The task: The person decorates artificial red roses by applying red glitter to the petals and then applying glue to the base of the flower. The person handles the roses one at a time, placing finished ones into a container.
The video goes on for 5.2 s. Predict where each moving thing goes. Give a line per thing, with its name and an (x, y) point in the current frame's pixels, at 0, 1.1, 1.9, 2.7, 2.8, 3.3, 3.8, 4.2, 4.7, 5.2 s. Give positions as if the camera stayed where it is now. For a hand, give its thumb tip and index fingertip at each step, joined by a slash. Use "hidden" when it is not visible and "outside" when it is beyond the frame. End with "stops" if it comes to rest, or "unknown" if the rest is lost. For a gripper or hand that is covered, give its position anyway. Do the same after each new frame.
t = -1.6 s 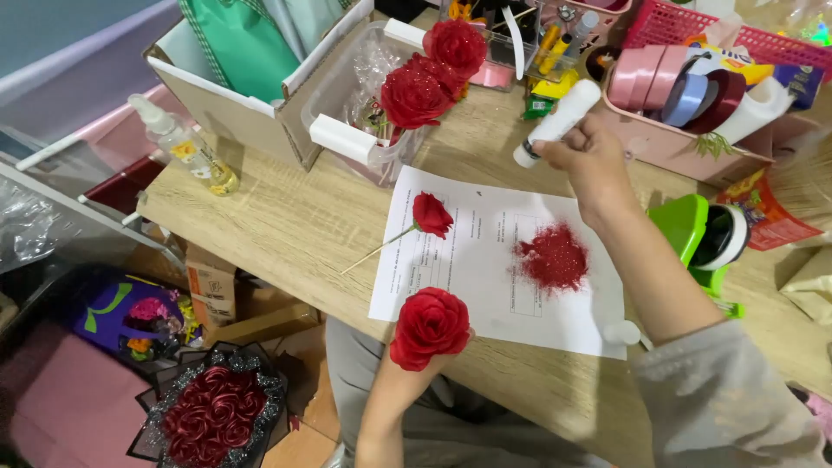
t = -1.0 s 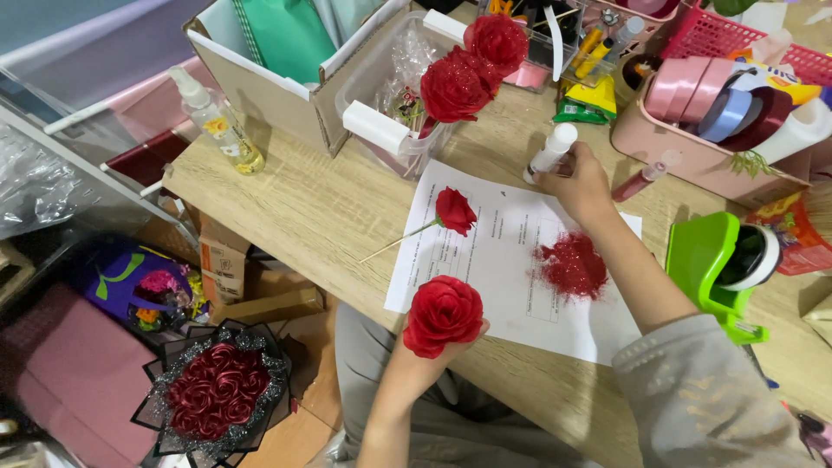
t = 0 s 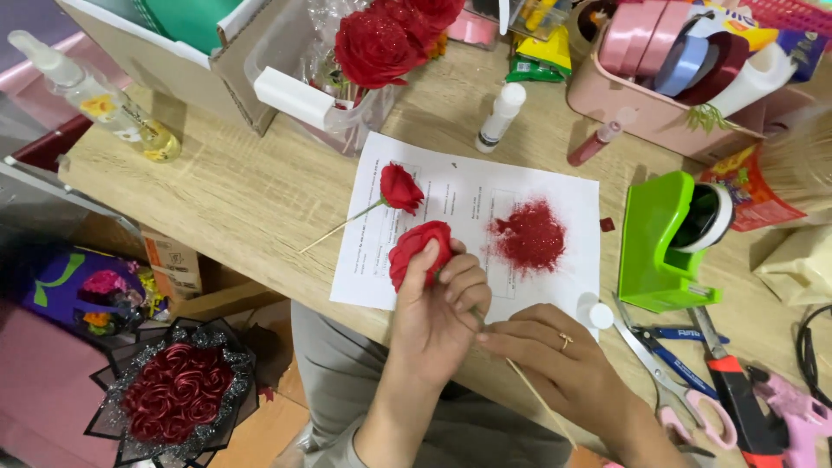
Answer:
open red artificial rose on a stick: (424, 257) (558, 212) (534, 220) (534, 222) (534, 222) (534, 223) (538, 225) (537, 224) (536, 217) (538, 216)
left hand: (435, 242)/(452, 245) (480, 154)/(484, 133) (464, 147)/(468, 134) (459, 147)/(468, 136) (459, 147)/(468, 136) (458, 146)/(466, 136) (457, 147)/(467, 137) (459, 150)/(468, 139) (464, 151)/(473, 141) (464, 151)/(474, 142)
right hand: (510, 353)/(484, 339) (634, 194)/(621, 198) (587, 211)/(573, 213) (593, 210)/(576, 211) (592, 212)/(574, 213) (586, 215)/(568, 214) (589, 218)/(571, 218) (580, 219)/(566, 216) (577, 215)/(567, 214) (582, 212)/(572, 211)

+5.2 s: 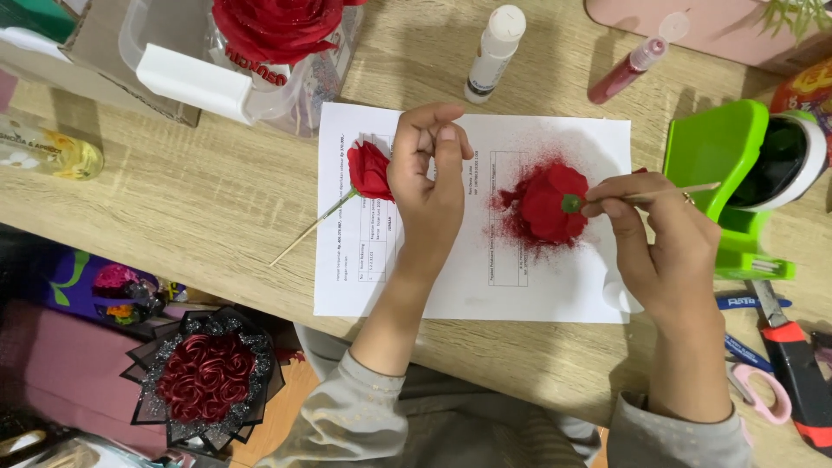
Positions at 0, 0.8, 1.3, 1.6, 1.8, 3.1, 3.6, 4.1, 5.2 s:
right hand: (613, 196)/(599, 194) (595, 200)/(590, 203) (610, 193)/(588, 192) (616, 193)/(593, 188) (610, 194)/(588, 189) (617, 203)/(596, 187) (610, 196)/(599, 191) stops

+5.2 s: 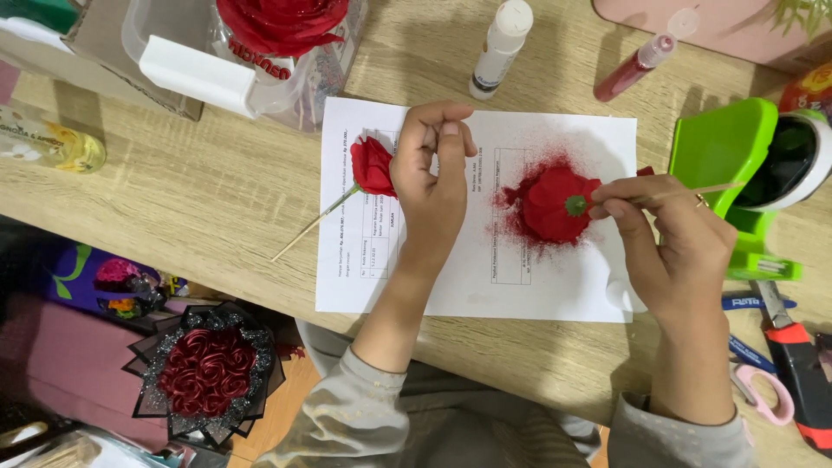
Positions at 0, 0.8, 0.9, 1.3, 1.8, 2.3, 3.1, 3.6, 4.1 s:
open red artificial rose on a stick: (559, 204) (556, 197) (554, 197) (556, 200) (547, 209) (532, 205) (532, 206) (572, 193) (556, 201)
right hand: (614, 196)/(608, 199) (617, 194)/(604, 184) (611, 197)/(596, 188) (623, 239)/(600, 230) (574, 311)/(566, 297) (557, 305)/(544, 287) (567, 314)/(547, 297) (609, 316)/(615, 273) (585, 310)/(582, 282)

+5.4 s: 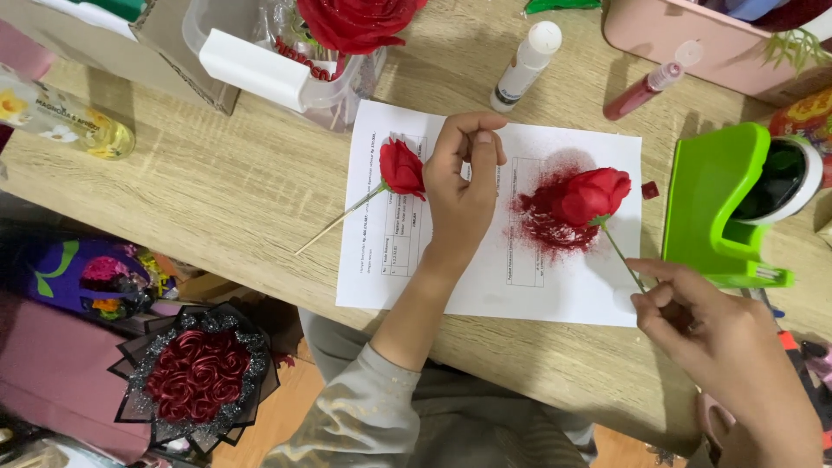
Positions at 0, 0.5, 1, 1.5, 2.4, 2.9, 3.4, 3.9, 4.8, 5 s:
open red artificial rose on a stick: (590, 196) (580, 199) (572, 186) (572, 184) (582, 191) (579, 193) (564, 199) (565, 191) (578, 184) (598, 187)
right hand: (645, 314)/(637, 268) (636, 308)/(625, 274) (626, 292)/(608, 265) (631, 289)/(614, 261) (664, 288)/(656, 273) (664, 287)/(651, 265) (651, 292)/(628, 260) (636, 287)/(617, 259) (658, 270)/(640, 253) (677, 273)/(662, 259)

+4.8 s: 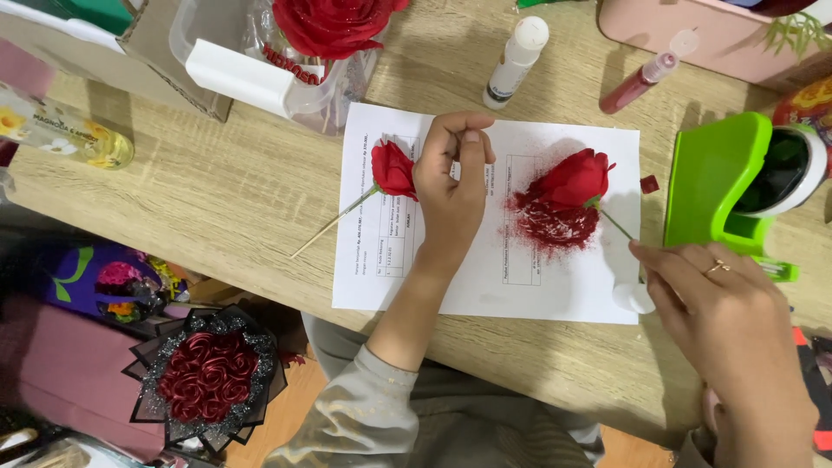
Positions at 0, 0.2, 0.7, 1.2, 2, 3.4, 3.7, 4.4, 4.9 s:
open red artificial rose on a stick: (573, 181) (593, 183) (576, 184) (573, 196) (574, 195) (761, 207) (733, 244) (592, 208) (558, 206)
left hand: (470, 134)/(487, 126) (471, 132)/(490, 126) (471, 132)/(490, 125) (472, 132)/(491, 126) (469, 133)/(488, 125) (502, 145)/(517, 129) (499, 148)/(514, 132) (490, 141)/(504, 121) (487, 140)/(500, 122)
right hand: (656, 268)/(637, 250) (675, 270)/(660, 256) (658, 269)/(638, 255) (659, 285)/(638, 272) (661, 287)/(642, 264) (674, 207)/(686, 188) (680, 205)/(688, 187) (731, 235)/(721, 228) (674, 227)/(654, 216)

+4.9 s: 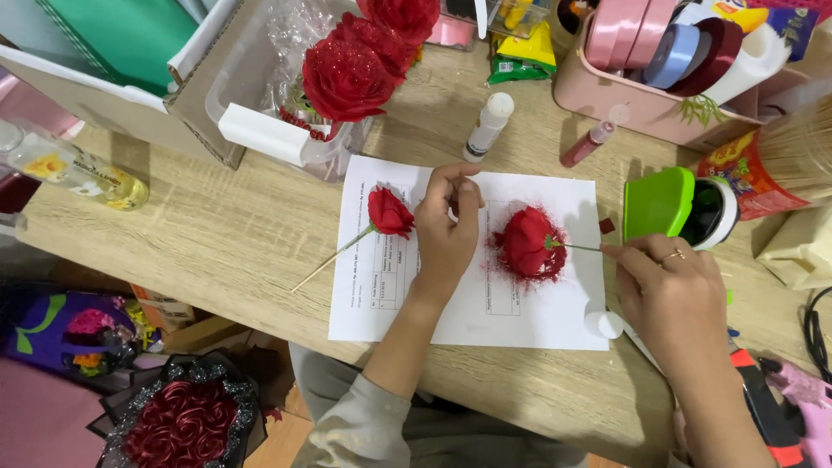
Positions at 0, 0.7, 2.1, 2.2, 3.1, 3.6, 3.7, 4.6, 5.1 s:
open red artificial rose on a stick: (529, 242) (528, 235) (537, 219) (532, 216) (533, 239) (559, 247) (556, 250) (575, 216) (663, 279)
right hand: (625, 258)/(608, 249) (631, 252)/(608, 244) (631, 244)/(617, 237) (628, 241)/(612, 232) (637, 267)/(619, 259) (664, 277)/(647, 272) (657, 283)/(641, 275) (646, 271)/(644, 260) (606, 238)/(618, 222)

